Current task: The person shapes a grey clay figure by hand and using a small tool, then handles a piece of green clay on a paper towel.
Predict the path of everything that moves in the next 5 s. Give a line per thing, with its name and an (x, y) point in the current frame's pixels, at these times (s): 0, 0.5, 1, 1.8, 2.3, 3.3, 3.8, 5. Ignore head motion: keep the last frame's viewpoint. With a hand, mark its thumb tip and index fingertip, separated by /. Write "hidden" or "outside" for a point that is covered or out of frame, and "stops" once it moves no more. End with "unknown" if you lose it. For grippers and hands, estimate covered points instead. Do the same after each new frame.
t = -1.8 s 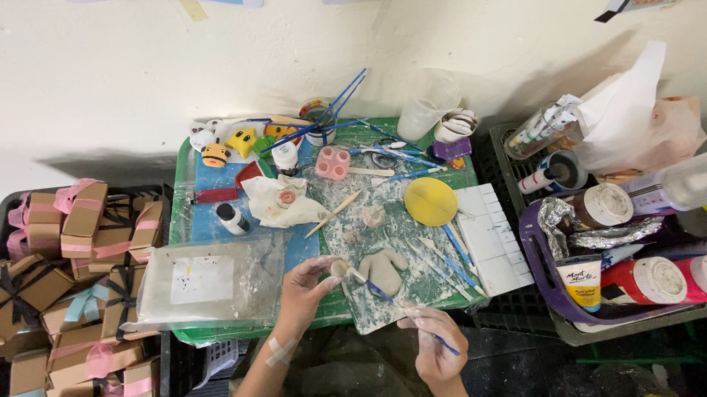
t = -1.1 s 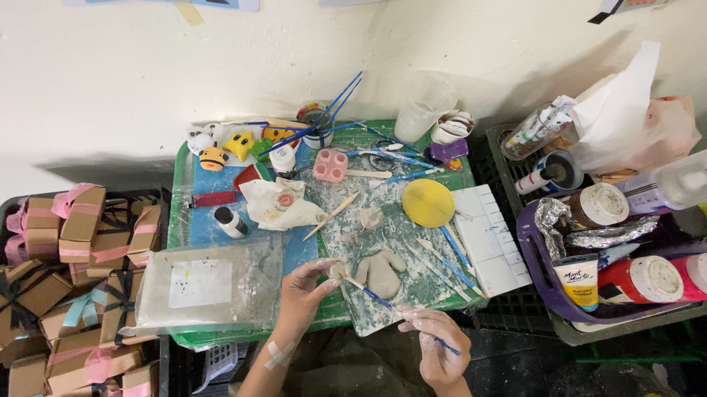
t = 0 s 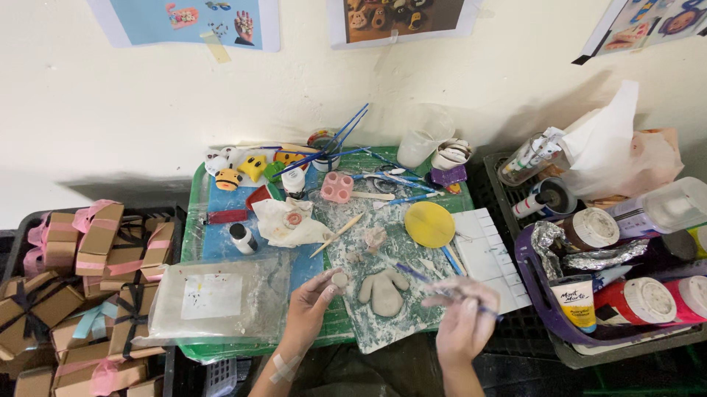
blue-handled paintbrush: (436, 287) (395, 312) (400, 312) (408, 318) (467, 290) (468, 299) (470, 300) (459, 301)
small round grey clay piece: (339, 280) (338, 280) (341, 282) (341, 284) (346, 286) hidden hidden (391, 300)
left hand: (335, 288)/(340, 271) (333, 288)/(338, 271) (336, 292)/(340, 273) (336, 294)/(339, 274) (345, 299)/(339, 276) (390, 319)/(393, 292) (393, 317)/(392, 299) (373, 318)/(366, 291)
right hand: (469, 296)/(465, 284) (429, 333)/(420, 321) (432, 328)/(421, 320) (443, 330)/(431, 321) (498, 311)/(495, 297) (503, 312)/(497, 302) (503, 311)/(496, 302) (497, 310)/(489, 301)

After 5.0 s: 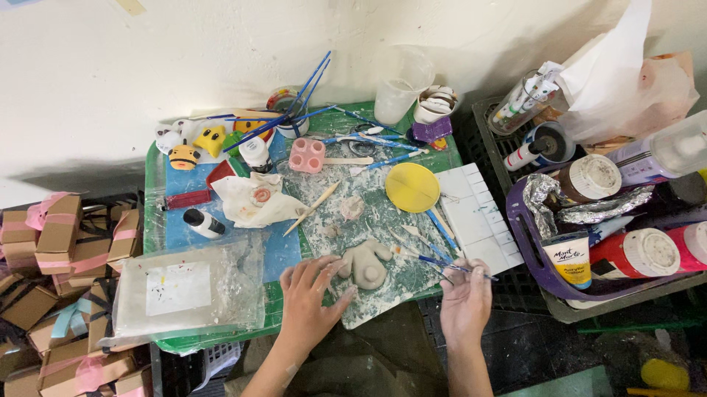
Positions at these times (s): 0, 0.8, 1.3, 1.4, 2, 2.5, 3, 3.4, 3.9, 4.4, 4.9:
blue-handled paintbrush: (442, 264) (344, 270) (404, 267) (404, 273) (391, 244) stops
left hand: (350, 291)/(340, 264) (342, 271)/(347, 264) (329, 275)/(328, 254) (333, 282)/(330, 257) (346, 285)/(342, 272) (361, 283)/(357, 271) (350, 280)/(341, 264) (347, 278)/(342, 260) (354, 285)/(356, 270) (353, 289)/(361, 266) (351, 284)/(350, 264)
right hand: (483, 269)/(474, 260) (361, 296)/(360, 285) (412, 289)/(416, 283) (410, 287)/(414, 283) (409, 272)/(413, 265) (379, 280)/(382, 266) (387, 283)/(377, 263) (375, 290)/(366, 270) (376, 290)/(372, 264) (377, 291)/(374, 264) (381, 287)/(385, 257)

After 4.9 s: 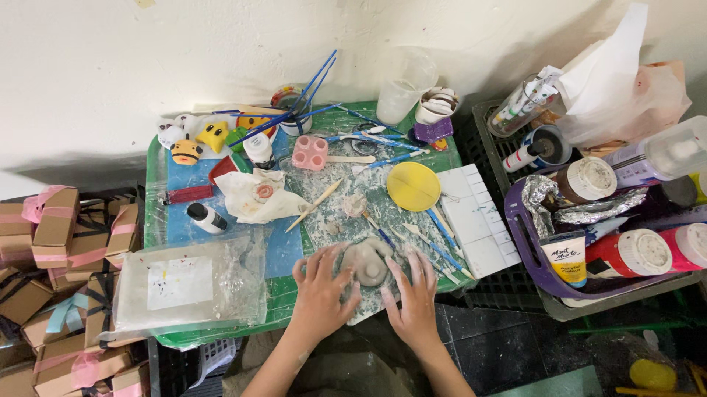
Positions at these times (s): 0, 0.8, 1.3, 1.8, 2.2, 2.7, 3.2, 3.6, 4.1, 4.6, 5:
blue-handled paintbrush: (392, 246) (431, 276) (432, 286) (442, 289) (431, 290) (448, 279) (435, 254) (368, 220) (404, 214) (432, 231) (441, 250)
left hand: (355, 286)/(354, 265) (355, 283)/(353, 257) (390, 294)/(390, 281) (358, 285)/(343, 245) (338, 276)/(332, 248) (338, 276)/(332, 248) (339, 277)/(331, 249) (334, 274)/(323, 247) stops
right hand: (384, 289)/(388, 260) (456, 293)/(459, 274) (421, 289)/(417, 280) (440, 283)/(439, 285) (419, 285)/(420, 286) (442, 273)/(442, 275) (423, 254)/(424, 249) (356, 228)/(361, 227) (398, 210)/(397, 212) (429, 224)/(428, 222) (439, 242)/(437, 240)

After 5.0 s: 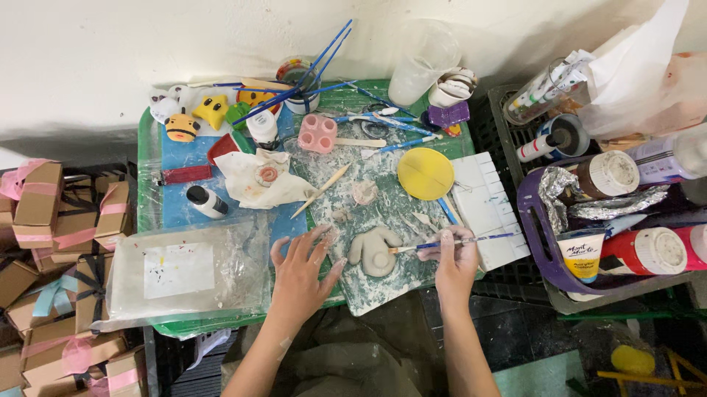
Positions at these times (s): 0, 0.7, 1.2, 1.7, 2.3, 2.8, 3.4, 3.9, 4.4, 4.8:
blue-handled paintbrush: (451, 243) (418, 206) (408, 207) (405, 212) (442, 212) (453, 240) (435, 314) (418, 318) (394, 321) (447, 310)
left hand: (341, 265)/(330, 236) (347, 273)/(344, 235) (350, 271)/(344, 231) (346, 264)/(326, 224) (350, 276)/(333, 235) (346, 272)/(333, 232) (344, 268)/(339, 238) (342, 269)/(328, 231) stops
right hand: (447, 233)/(445, 231) (409, 202)/(408, 200) (399, 203)/(397, 199) (392, 210)/(391, 206) (436, 202)/(434, 200) (450, 232)/(447, 226) (423, 302)/(425, 296) (407, 299)/(410, 298) (372, 304)/(377, 302) (437, 304)/(438, 292)

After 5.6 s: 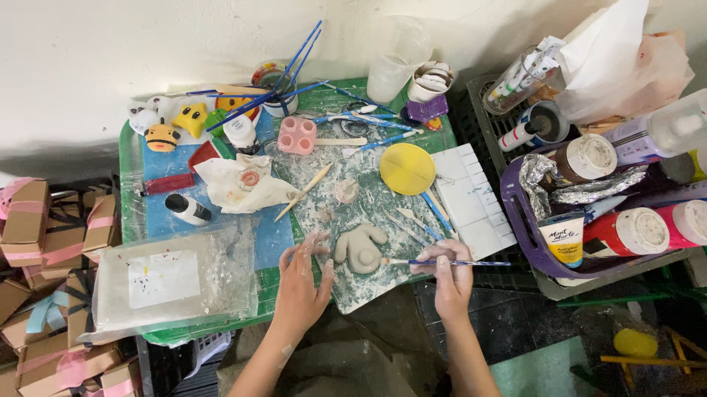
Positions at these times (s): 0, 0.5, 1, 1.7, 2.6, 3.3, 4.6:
blue-handled paintbrush: (444, 262) (416, 295) (402, 318) (410, 252) (402, 230) stops
blue sculpting tool with white blade: (431, 233) (431, 233) (431, 233) (431, 233) (431, 233) (433, 216) (364, 304)
right hand: (442, 258)/(440, 244) (403, 289)/(401, 280) (389, 304)/(391, 300) (413, 256)/(395, 247) (418, 247)/(425, 241) (445, 230)/(448, 217) (373, 311)/(371, 295)

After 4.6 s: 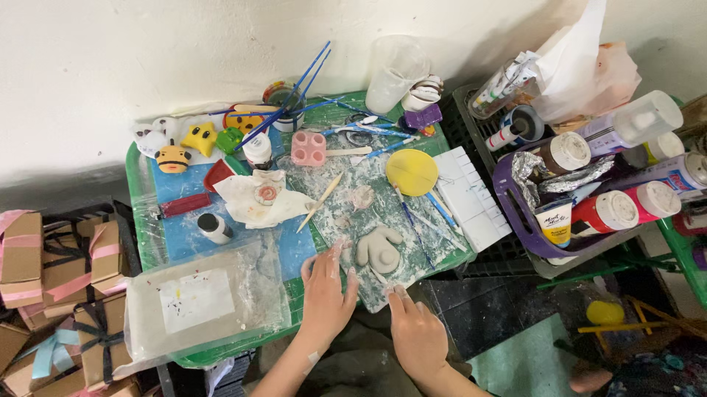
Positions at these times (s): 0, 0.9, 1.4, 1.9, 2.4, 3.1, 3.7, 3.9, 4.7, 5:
blue sculpting tool with white blade: (399, 299) (451, 281) (428, 276) (427, 298) (446, 253) (427, 223) (421, 233) (416, 234) (416, 261) (413, 262)
left hand: (352, 273)/(340, 240) (350, 270)/(338, 238) (353, 271)/(341, 239) (352, 270)/(341, 238) (348, 265)/(335, 238) (339, 260)/(321, 238) (339, 259)/(329, 237) (339, 261)/(326, 236) (358, 271)/(364, 255) (367, 279)/(375, 257)
right hand: (398, 308)/(394, 294) (438, 286)/(437, 277) (413, 280)/(424, 278) (416, 286)/(424, 286) (435, 259)/(432, 245) (419, 229)/(410, 218) (413, 239)/(412, 227) (410, 240)/(412, 226) (402, 264)/(394, 254) (399, 265)/(392, 252)

